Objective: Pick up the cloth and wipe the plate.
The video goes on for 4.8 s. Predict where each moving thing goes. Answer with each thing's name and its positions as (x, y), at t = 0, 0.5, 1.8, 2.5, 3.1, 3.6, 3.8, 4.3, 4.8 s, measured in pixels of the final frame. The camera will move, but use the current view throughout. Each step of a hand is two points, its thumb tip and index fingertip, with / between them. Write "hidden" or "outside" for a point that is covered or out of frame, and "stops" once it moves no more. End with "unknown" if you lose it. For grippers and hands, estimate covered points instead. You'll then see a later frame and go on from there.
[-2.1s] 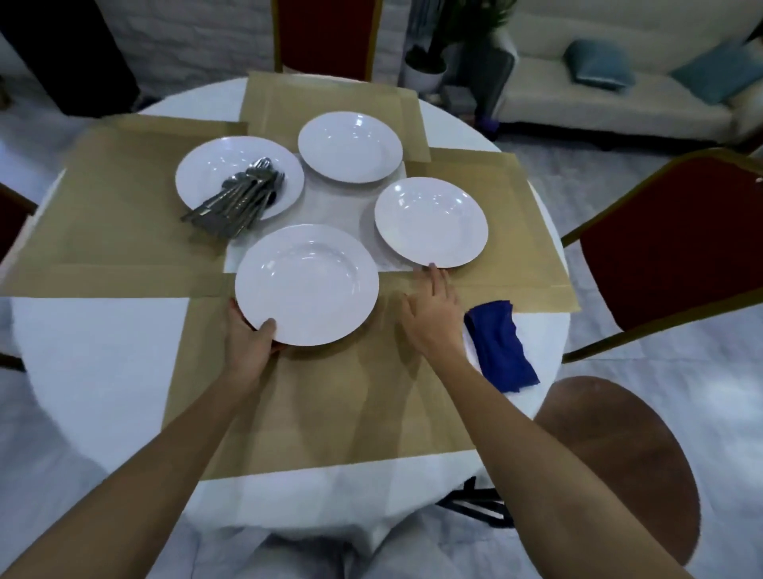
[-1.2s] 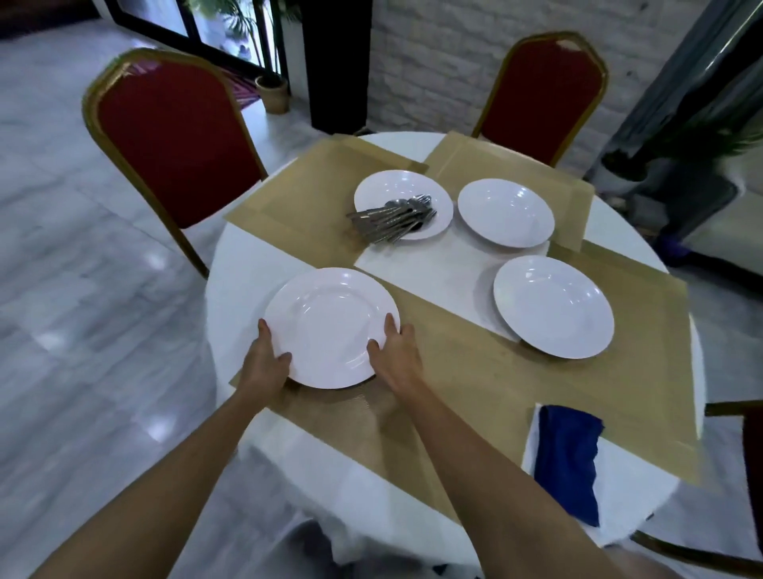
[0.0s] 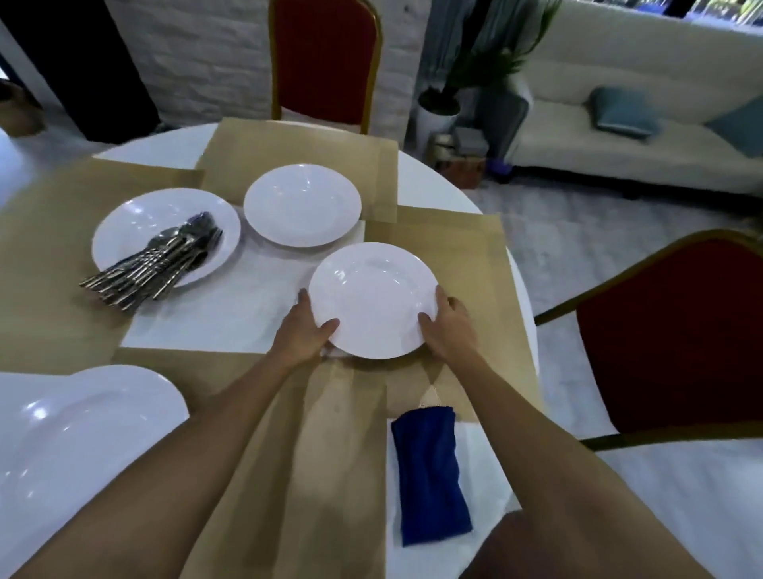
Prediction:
white plate: (373, 300) (437, 324) (443, 323) stops
white plate: (303, 205) (303, 205) (328, 171) (358, 159) stops
white plate: (166, 236) (166, 236) (166, 236) (166, 236) (179, 238) (124, 250) (89, 250) (77, 208) (101, 196)
pile of metal cutlery: (157, 263) (157, 263) (157, 263) (157, 263) (166, 263) (103, 276) (72, 277) (61, 232) (87, 212)
left hand: (342, 319)/(310, 289) (400, 346)/(376, 304) (299, 189)/(281, 170) (286, 173)/(277, 156) (98, 256)/(109, 228) (29, 264)/(37, 236) outside outside (22, 208)/(28, 192)
right hand: (424, 311)/(443, 286) (492, 332)/(504, 312) (370, 192)/(373, 177) (366, 175)/(378, 154) (227, 254)/(228, 230) (178, 271)/(183, 240) (146, 269)/(167, 241) (123, 216)/(135, 191) (151, 210)/(170, 189)

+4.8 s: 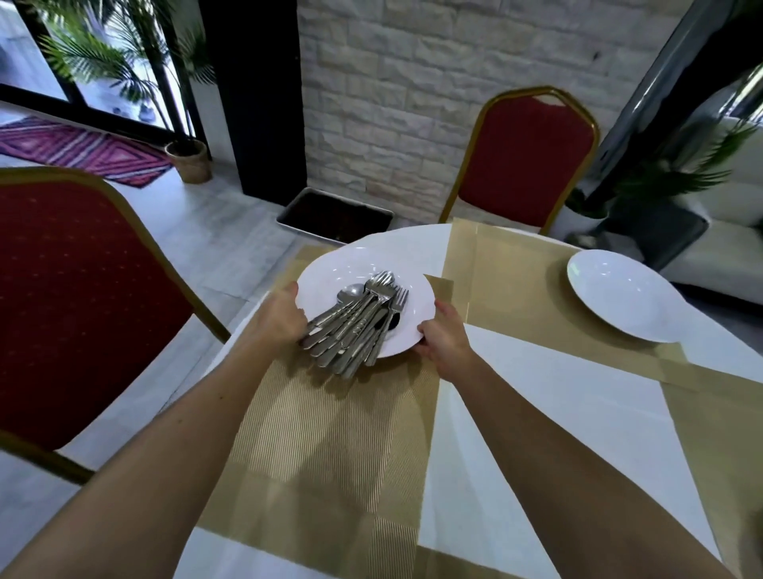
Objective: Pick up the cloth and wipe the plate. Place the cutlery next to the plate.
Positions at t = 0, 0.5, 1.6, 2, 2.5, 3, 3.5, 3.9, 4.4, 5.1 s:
metal spoon: hidden (336, 305) (440, 409) outside outside outside outside stops
metal fork: hidden (388, 317) (527, 405) outside outside outside outside outside outside outside
left hand: (294, 308)/(295, 287) (330, 301)/(318, 309) (447, 434)/(451, 440) outside outside outside outside outside outside (298, 566)/(285, 475)
right hand: (419, 329)/(430, 302) (384, 312)/(395, 325) (540, 432)/(540, 431) outside outside outside outside outside outside (431, 449)/(420, 453)

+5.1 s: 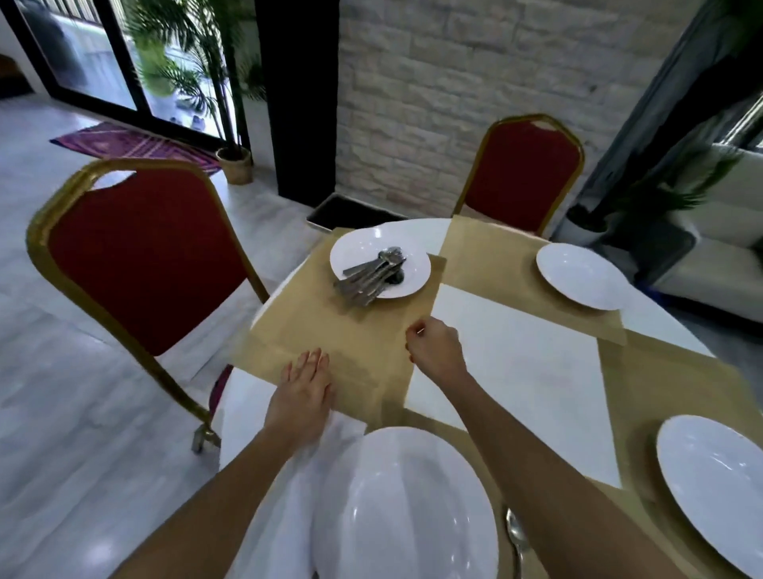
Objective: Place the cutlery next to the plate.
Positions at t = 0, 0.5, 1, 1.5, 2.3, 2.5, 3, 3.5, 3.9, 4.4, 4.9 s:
metal table knife: hidden hidden hidden hidden (391, 282) (401, 278) (496, 351) outside outside outside outside
left hand: (331, 379)/(322, 349) (332, 353)/(325, 337) (332, 361)/(327, 337) (332, 360)/(326, 336) (331, 361)/(326, 337) (330, 360)/(325, 338) (362, 374)/(351, 355) outside outside outside outside/(504, 559)
right hand: (411, 332)/(405, 337) (384, 273)/(382, 276) (380, 270)/(384, 269) (390, 276)/(391, 274) (386, 276)/(397, 281) (398, 283)/(401, 283) (494, 369)/(484, 365) outside outside outside (608, 557)/(598, 556)

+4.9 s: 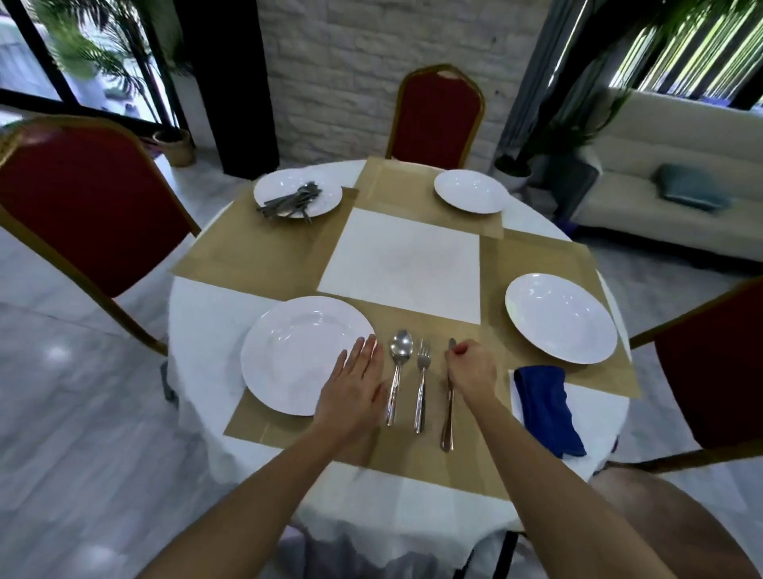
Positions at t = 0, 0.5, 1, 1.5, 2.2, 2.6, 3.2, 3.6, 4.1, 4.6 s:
metal fork: hidden hidden hidden hidden (272, 178) (274, 181) (271, 177) (267, 177) (340, 192) (464, 236)
metal spoon: hidden hidden hidden hidden hidden (300, 194) (298, 191) (302, 184) (392, 195) (529, 255)
left hand: (385, 381)/(376, 350) (277, 230)/(271, 211) (269, 192)/(274, 193) (290, 188)/(286, 190) (264, 177)/(264, 185) (266, 178)/(264, 182) (263, 176)/(263, 180) (257, 174)/(262, 179) (339, 189)/(340, 189) (469, 239)/(468, 237)
right hand: (453, 346)/(450, 351) (358, 239)/(353, 245) (313, 198)/(309, 201) (304, 199)/(312, 198) (280, 188)/(287, 191) (300, 188)/(304, 191) (291, 186)/(299, 189) (298, 182)/(301, 182) (393, 199)/(395, 198) (538, 255)/(535, 252)

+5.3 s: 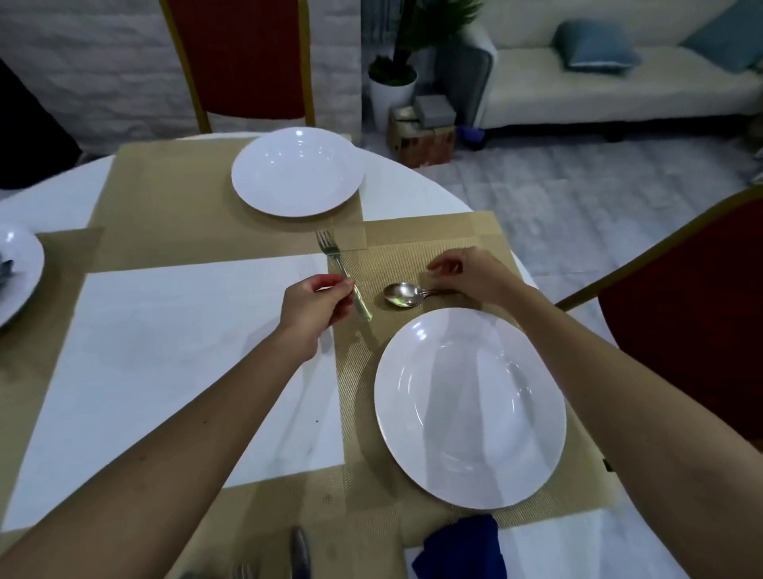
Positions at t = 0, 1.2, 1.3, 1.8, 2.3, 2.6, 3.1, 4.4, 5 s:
metal fork: (345, 277) (431, 266) (430, 266) (436, 262) stops
metal table knife: hidden hidden hidden hidden hidden hidden outside (416, 227) (432, 239)
left hand: (353, 281)/(349, 281) (377, 331)/(350, 292) (377, 331)/(351, 294) (310, 322)/(289, 282) outside outside outside (313, 368)/(298, 324) (341, 351)/(310, 318)
right hand: (430, 280)/(428, 274) (460, 257)/(452, 261) (459, 259)/(451, 261) (417, 238)/(412, 233) (83, 305)/(79, 291) outside outside (427, 239)/(421, 239) (445, 242)/(436, 237)

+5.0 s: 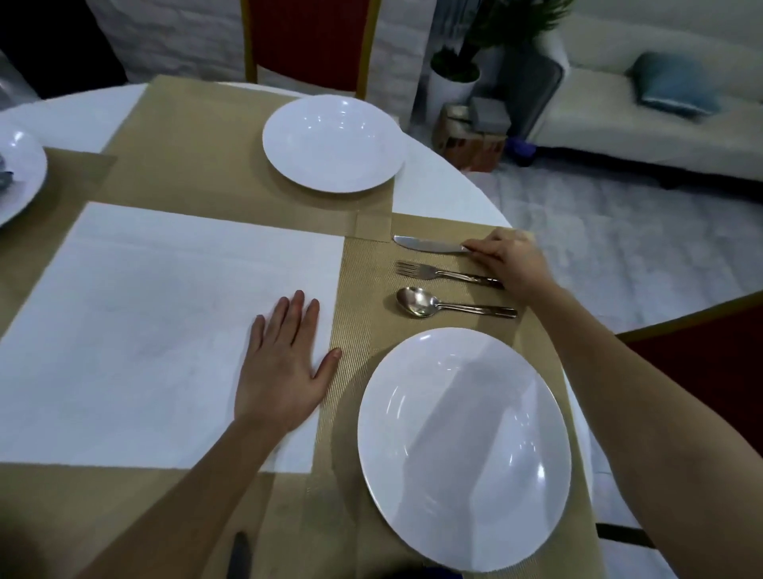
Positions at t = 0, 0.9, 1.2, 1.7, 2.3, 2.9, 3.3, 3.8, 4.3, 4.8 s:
metal fork: hidden hidden hidden hidden outside outside outside (38, 151) (139, 173) (172, 177)
metal spoon: hidden hidden hidden hidden hidden hidden outside (160, 121) (230, 146) (228, 155)
left hand: (335, 348)/(310, 305) (113, 290)/(111, 259) outside outside outside outside outside (20, 124)/(24, 131) (128, 143)/(132, 148) (164, 159)/(170, 158)
right hand: (474, 256)/(466, 248) (279, 214)/(265, 194) (27, 192)/(13, 181) outside outside outside outside (170, 134)/(164, 129) (243, 156)/(244, 153) (242, 167)/(252, 167)

